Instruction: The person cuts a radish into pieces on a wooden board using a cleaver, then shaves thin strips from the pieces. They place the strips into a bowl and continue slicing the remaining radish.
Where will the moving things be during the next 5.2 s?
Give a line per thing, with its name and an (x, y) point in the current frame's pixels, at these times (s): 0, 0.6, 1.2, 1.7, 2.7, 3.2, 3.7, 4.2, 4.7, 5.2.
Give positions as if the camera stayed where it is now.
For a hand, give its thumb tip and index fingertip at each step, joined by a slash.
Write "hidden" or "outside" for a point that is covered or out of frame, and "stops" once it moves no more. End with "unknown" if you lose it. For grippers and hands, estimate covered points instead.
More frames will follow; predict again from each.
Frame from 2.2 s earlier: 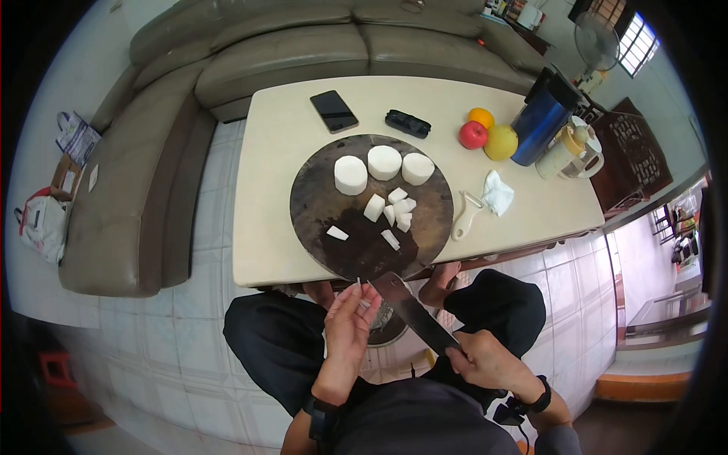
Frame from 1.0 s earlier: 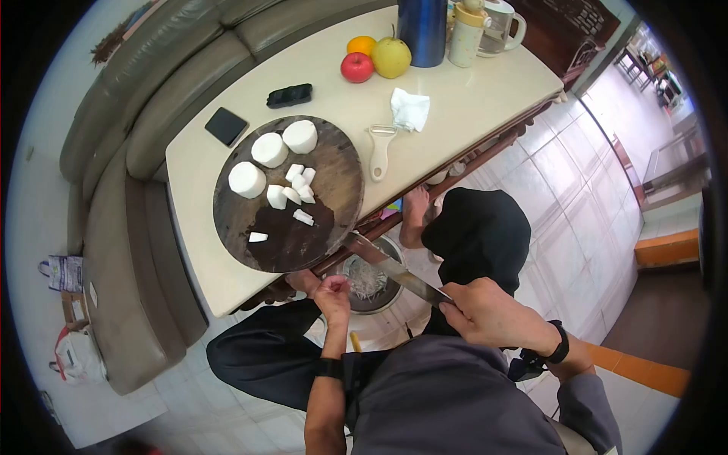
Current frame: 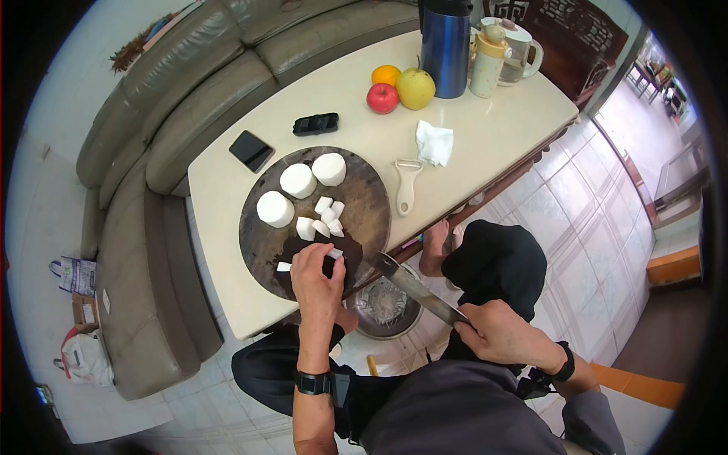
steel cleaver with black handle: (423, 295) (392, 298) (372, 289) (355, 289) (332, 295) (336, 295) (326, 279) (336, 278) (326, 276) (327, 279)
thin radish slice: (333, 254) (326, 275) (325, 276) (326, 275) (325, 275) (325, 275) (325, 275) hidden hidden hidden
left hand: (338, 262)/(329, 246) (321, 285)/(315, 277) (336, 298)/(328, 289) (324, 296)/(322, 289) (330, 309)/(328, 296) (331, 307)/(328, 299) (335, 298)/(325, 290) stops
right hand: (461, 329)/(468, 327) (433, 328)/(440, 323) (426, 317)/(431, 312) (411, 318)/(411, 305) (388, 324)/(383, 307) (393, 323)/(389, 310) (386, 305)/(380, 294) (401, 286)/(398, 277) (384, 287)/(376, 275) (388, 289)/(377, 277)

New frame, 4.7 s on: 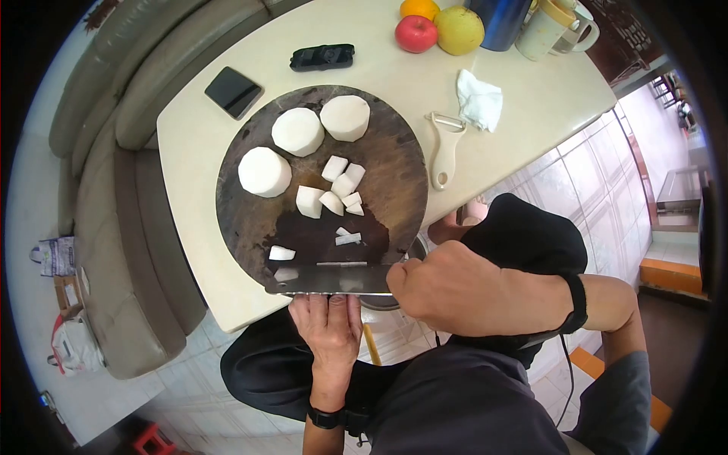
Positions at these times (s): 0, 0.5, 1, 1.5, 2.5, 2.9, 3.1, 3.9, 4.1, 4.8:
steel cleaver with black handle: (344, 280) (345, 283) (353, 278) (366, 267) (380, 255) (382, 265) (381, 275) (352, 264) (355, 273) (353, 274)
left hand: (350, 293)/(340, 282) (351, 293)/(340, 284) (352, 293)/(341, 285) (351, 284)/(339, 272) (353, 267)/(349, 251) (352, 281)/(347, 267) (352, 283)/(347, 269) stops
right hand: (423, 298)/(416, 282) (428, 300)/(417, 286) (442, 295)/(430, 280) (450, 299)/(449, 289) (457, 296)/(456, 281) (464, 309)/(459, 291) (463, 317)/(460, 299) (426, 310)/(424, 296) (432, 316)/(432, 305) (429, 318)/(426, 300)

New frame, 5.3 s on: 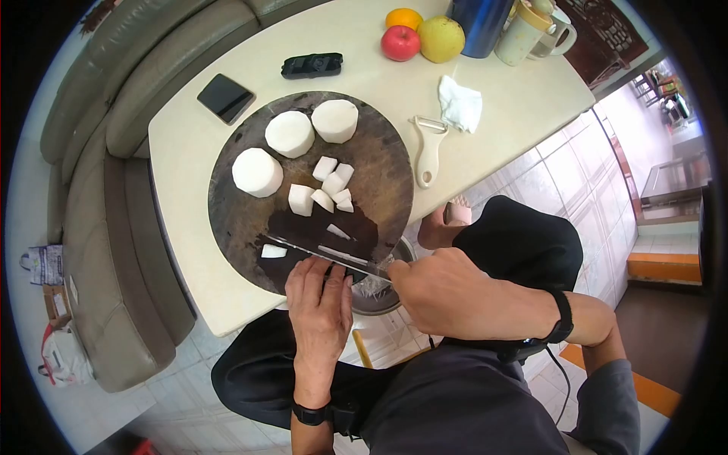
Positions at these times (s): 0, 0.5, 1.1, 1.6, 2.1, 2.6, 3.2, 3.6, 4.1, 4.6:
steel cleaver with black handle: (337, 258) (333, 258) (355, 242) (369, 239) (373, 247) (369, 253) (356, 252) (347, 240) (341, 247) (366, 269)
left hand: (346, 282)/(340, 265) (345, 282)/(338, 266) (340, 254)/(336, 239) (345, 262)/(340, 243) (344, 264)/(339, 245) (340, 270)/(341, 249) (341, 271)/(340, 251) (341, 267)/(340, 248) (342, 266)/(336, 253) (291, 265)/(307, 237)
right hand: (415, 300)/(412, 285) (402, 296)/(399, 285) (428, 287)/(425, 271) (447, 272)/(444, 260) (451, 281)/(447, 267) (447, 287)/(446, 273) (436, 282)/(434, 270) (424, 275)/(422, 263) (420, 278)/(413, 267) (410, 307)/(416, 322)

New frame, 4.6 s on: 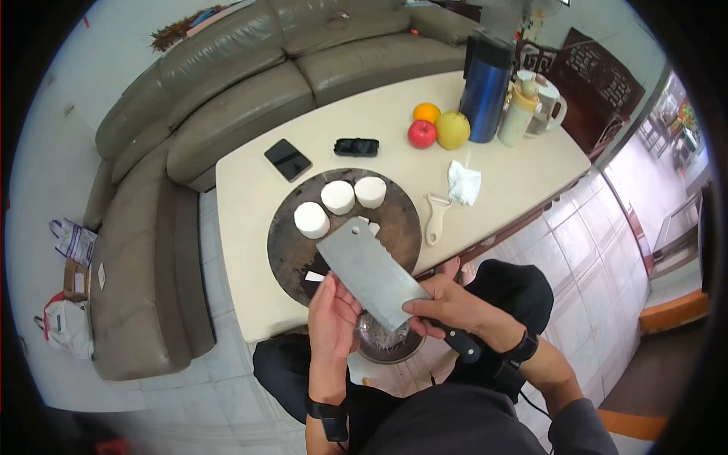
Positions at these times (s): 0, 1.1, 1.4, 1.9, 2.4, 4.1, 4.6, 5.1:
steel cleaver with black handle: (380, 284) (390, 299) (388, 336) (426, 333) (486, 294) hidden hidden hidden
thin radish strips: hidden (353, 298) (350, 327) (361, 332) hidden hidden hidden hidden
left hand: (329, 278)/(343, 264) (337, 323)/(341, 315) (333, 322)/(341, 318) (361, 329)/(355, 318) (366, 325)/(365, 317) unknown
right hand: (406, 310)/(410, 323) (434, 323)/(437, 316) (428, 355)/(437, 350) (452, 359)/(461, 372) (501, 326)/(501, 335) unknown

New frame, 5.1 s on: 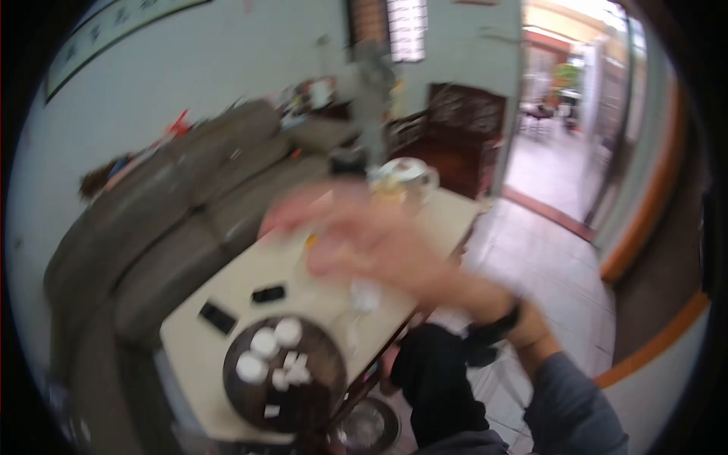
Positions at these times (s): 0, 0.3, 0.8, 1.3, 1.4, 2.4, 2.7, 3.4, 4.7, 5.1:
steel cleaver with black handle: hidden (239, 447) (241, 440) (236, 441) (237, 440) (348, 410) (354, 383) (325, 405) (301, 408) (301, 408)
small white radish wedge: (272, 411) (272, 411) (272, 411) (272, 411) (272, 411) (272, 411) (275, 410) (305, 413) hidden hidden

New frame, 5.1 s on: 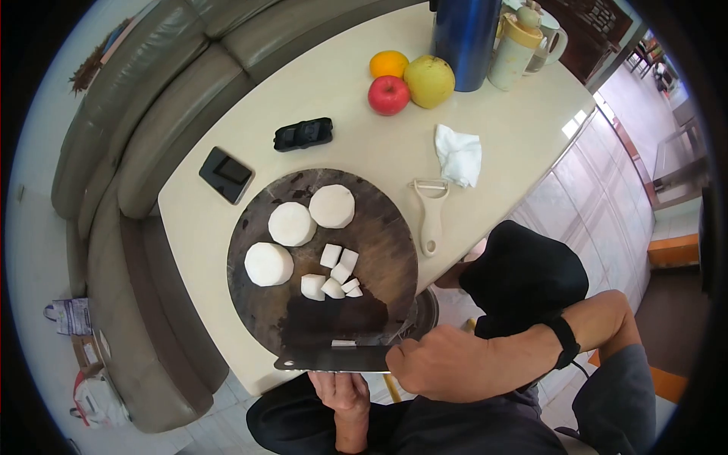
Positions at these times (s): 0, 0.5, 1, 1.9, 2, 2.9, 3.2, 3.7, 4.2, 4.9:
right hand: (415, 372)/(414, 360) (404, 374)/(400, 364) (416, 370)/(410, 359) (418, 369)/(411, 357) (419, 371)/(414, 358) (421, 361)/(415, 351) (426, 371)/(421, 359) (412, 379)/(409, 366) (405, 371)/(399, 358) (428, 367)/(422, 357)

